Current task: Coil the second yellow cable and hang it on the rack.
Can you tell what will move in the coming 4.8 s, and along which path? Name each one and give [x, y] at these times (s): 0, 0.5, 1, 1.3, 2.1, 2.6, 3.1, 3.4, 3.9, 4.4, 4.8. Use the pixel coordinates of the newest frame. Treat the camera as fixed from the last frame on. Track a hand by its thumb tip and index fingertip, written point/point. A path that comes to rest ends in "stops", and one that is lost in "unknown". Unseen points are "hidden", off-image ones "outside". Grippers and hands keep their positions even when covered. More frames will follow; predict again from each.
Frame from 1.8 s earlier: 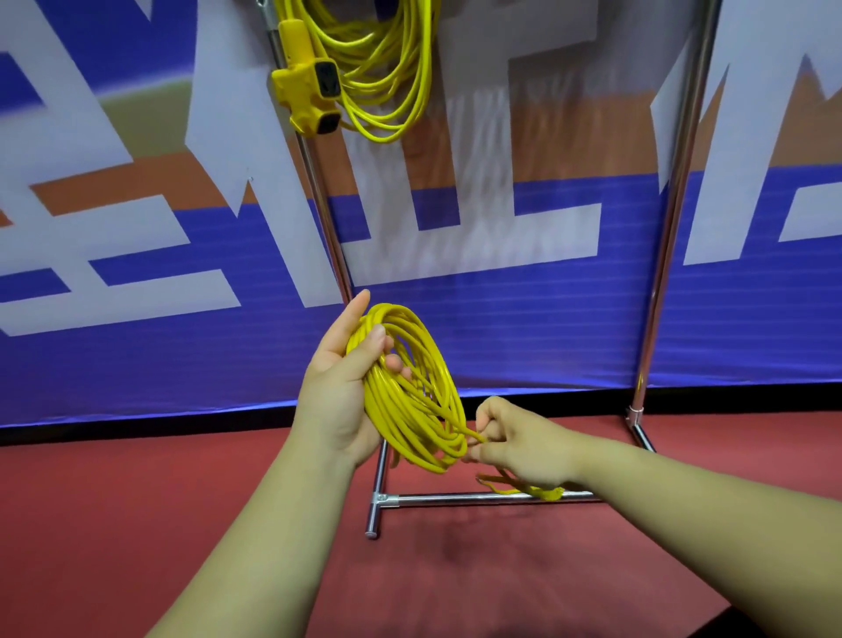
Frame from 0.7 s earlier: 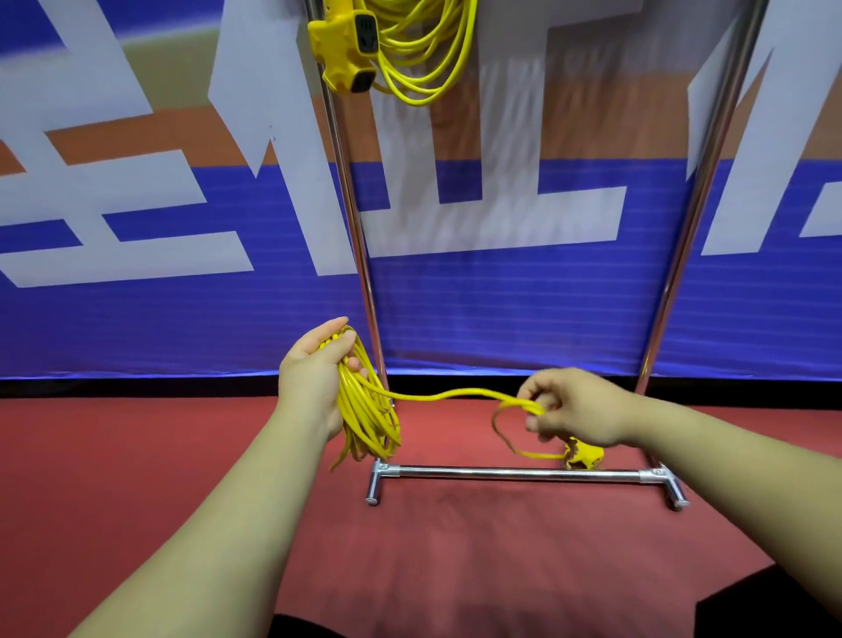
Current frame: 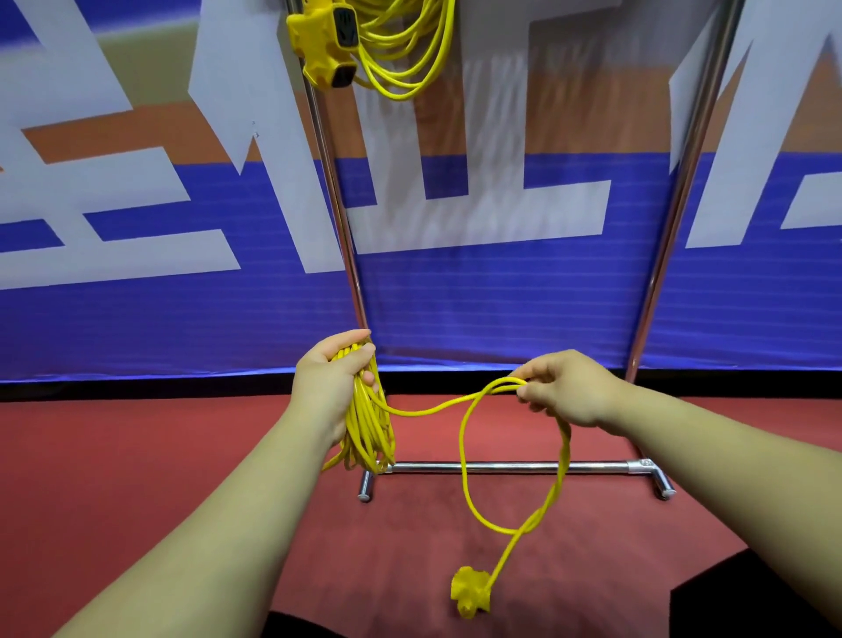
yellow extension cable with multi-socket head: [367, 414] [374, 444] [380, 472] [380, 487] [382, 454] [399, 450] [408, 428] [414, 413] [376, 404] [375, 408] [386, 405]
left hand: [373, 350]/[371, 334] [398, 384]/[399, 370] [408, 427]/[411, 413] [411, 434]/[414, 421] [413, 407]/[417, 392] [429, 386]/[434, 374] [451, 357]/[444, 336] [449, 345]/[446, 330] [363, 313]/[370, 315] [383, 328]/[377, 319] [410, 339]/[398, 319]
right hand: [521, 394]/[512, 391] [522, 506]/[513, 485] [500, 621]/[501, 575] [467, 629]/[489, 588] [490, 435]/[492, 413] [515, 339]/[506, 309] [492, 362]/[481, 309] [481, 366]/[485, 298] [506, 436]/[484, 402] [485, 415]/[481, 406] [483, 375]/[476, 360]

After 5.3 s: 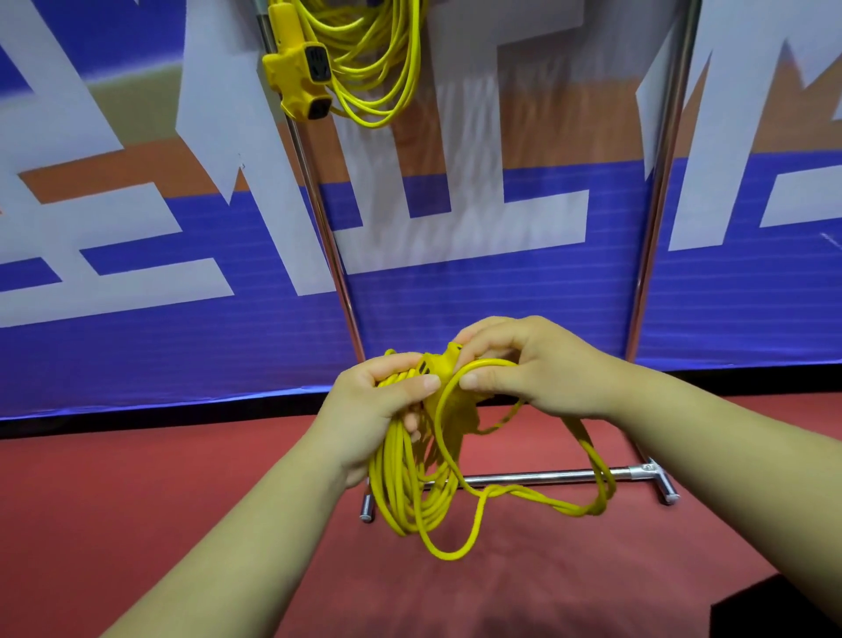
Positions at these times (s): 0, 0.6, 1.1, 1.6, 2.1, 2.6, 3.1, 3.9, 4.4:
yellow extension cable with multi-socket head: [412, 450] [408, 436] [407, 434] [404, 452] [390, 451] [365, 438] [386, 426] [384, 432] [367, 443]
left hand: [440, 381]/[444, 369] [450, 401]/[439, 342] [412, 366]/[414, 337] [418, 377]/[420, 361] [395, 371]/[394, 358] [379, 369]/[379, 354] [393, 360]/[398, 343] [384, 361]/[389, 345] [384, 382]/[388, 360]
right hand: [460, 381]/[451, 372] [472, 341]/[460, 323] [497, 380]/[461, 326] [476, 327]/[466, 322] [492, 322]/[501, 306] [562, 309]/[594, 302] [504, 384]/[508, 370] [486, 459]/[492, 471] [479, 443]/[476, 438]

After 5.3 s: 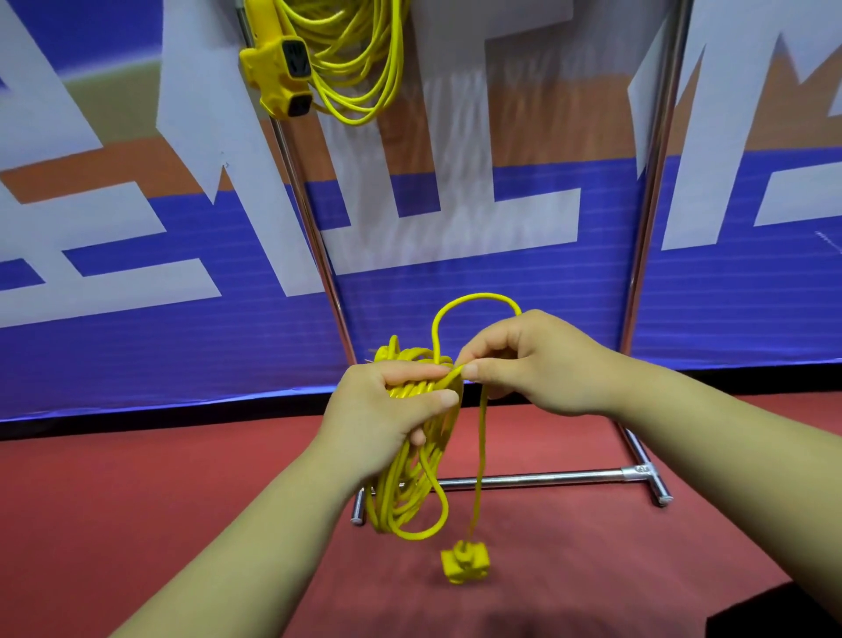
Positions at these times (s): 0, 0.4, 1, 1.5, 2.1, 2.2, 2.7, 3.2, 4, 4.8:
yellow extension cable with multi-socket head: [410, 450] [380, 426] [368, 417] [348, 423] [389, 423] [389, 423] [396, 432] [406, 446] [358, 430] [367, 406]
left hand: [455, 392]/[453, 367] [400, 356]/[405, 348] [356, 342]/[357, 329] [368, 370]/[377, 368] [423, 414]/[426, 408] [425, 417]/[430, 411] [427, 433]/[428, 434] [434, 450]/[432, 450] [358, 372]/[360, 354] [363, 349]/[369, 334]
right hand: [463, 370]/[454, 374] [469, 351]/[477, 341] [484, 491]/[475, 493] [479, 357]/[463, 341] [480, 326]/[480, 323] [490, 326]/[494, 332] [486, 309]/[492, 320] [482, 272]/[482, 258] [522, 429]/[536, 420] [505, 402]/[512, 404]

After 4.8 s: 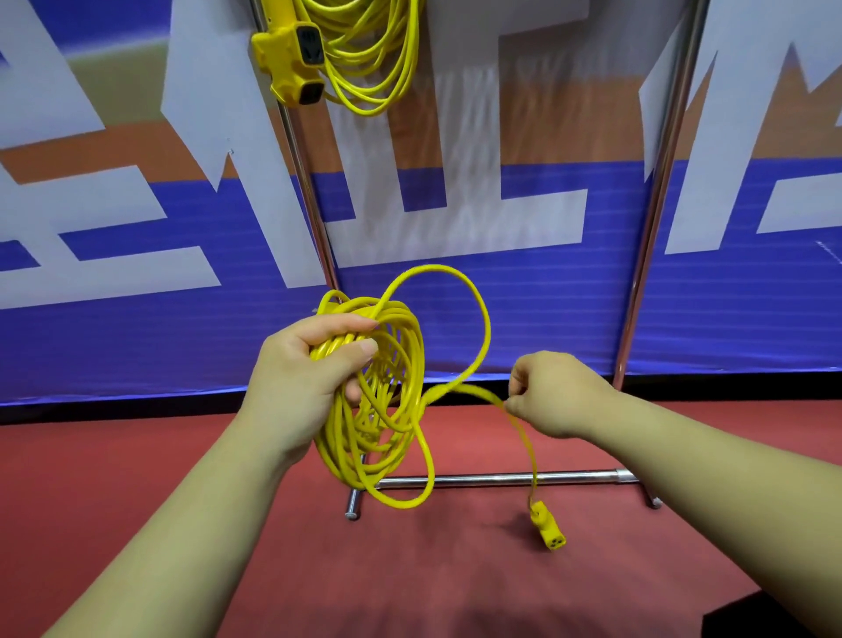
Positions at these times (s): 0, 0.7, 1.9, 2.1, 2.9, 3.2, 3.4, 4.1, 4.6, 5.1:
yellow extension cable with multi-socket head: [372, 399] [394, 401] [422, 466] [414, 441] [384, 437] [386, 444] [398, 449] [462, 464] [432, 440] [413, 445]
left hand: [372, 341]/[379, 326] [393, 355]/[402, 341] [457, 398]/[463, 395] [444, 375]/[452, 369] [406, 365]/[414, 366] [407, 368]/[414, 372] [414, 375]/[425, 378] [483, 403]/[480, 420] [442, 366]/[454, 363] [430, 374]/[440, 361]
right hand: [510, 400]/[516, 401] [451, 480]/[439, 461] [480, 381]/[469, 365] [480, 399]/[474, 381] [475, 363]/[476, 373] [479, 331]/[471, 317] [462, 329]/[460, 322] [453, 334]/[451, 326] [492, 421]/[483, 424] [462, 413]/[481, 425]

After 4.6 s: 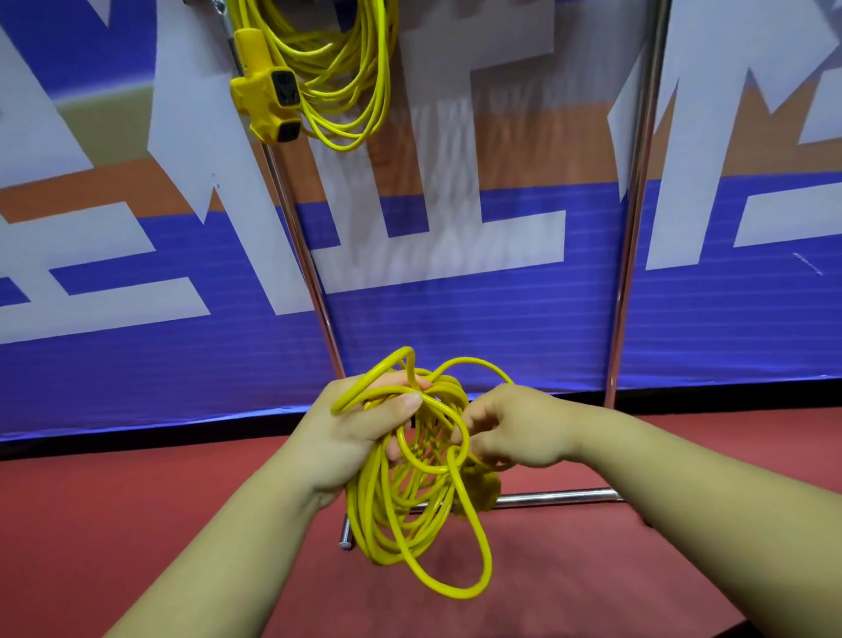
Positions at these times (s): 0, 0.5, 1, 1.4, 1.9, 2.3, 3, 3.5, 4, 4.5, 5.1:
yellow extension cable with multi-socket head: [410, 471] [392, 477] [362, 505] [374, 513] [354, 448] [373, 423] [322, 441] [344, 437] [335, 414] [273, 442] [317, 526]
left hand: [417, 396]/[429, 392] [404, 406]/[416, 391] [393, 436]/[396, 416] [401, 436]/[404, 423] [353, 381]/[352, 361] [357, 360]/[361, 338] [312, 373]/[313, 359] [329, 373]/[336, 357] [292, 349]/[297, 332] [206, 381]/[214, 360] [348, 449]/[359, 429]
right hand: [473, 448]/[464, 451] [443, 441]/[463, 451] [472, 337]/[468, 339] [483, 321]/[472, 317] [560, 483]/[554, 476] [440, 495]/[442, 497] [501, 424]/[496, 432] [499, 469]/[504, 478] [400, 531]/[413, 492] [411, 556]/[430, 567] [382, 418]/[382, 431]

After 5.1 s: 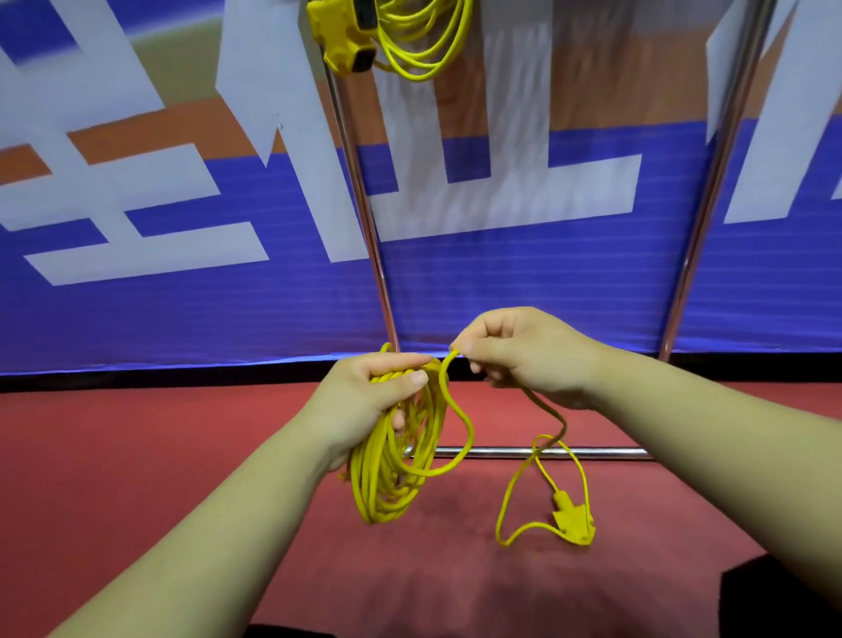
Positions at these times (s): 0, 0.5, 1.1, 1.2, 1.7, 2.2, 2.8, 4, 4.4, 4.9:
yellow extension cable with multi-socket head: [397, 441] [453, 399] [378, 412] [380, 404] [455, 410] [496, 407] [495, 401] [384, 376] [357, 372] [363, 377]
left hand: [425, 375]/[434, 358] [464, 324]/[466, 336] [373, 353]/[369, 332] [374, 349]/[374, 327] [455, 364]/[460, 327] [495, 356]/[496, 314] [505, 350]/[503, 306] [361, 317]/[350, 284] [328, 312]/[313, 286] [348, 324]/[344, 293]
right hand: [459, 347]/[459, 359] [522, 365]/[539, 339] [551, 331]/[554, 333] [541, 342]/[538, 344] [519, 320]/[514, 312] [507, 314]/[507, 310] [522, 321]/[513, 320] [464, 455]/[477, 428] [482, 411]/[507, 396] [517, 404]/[537, 407]

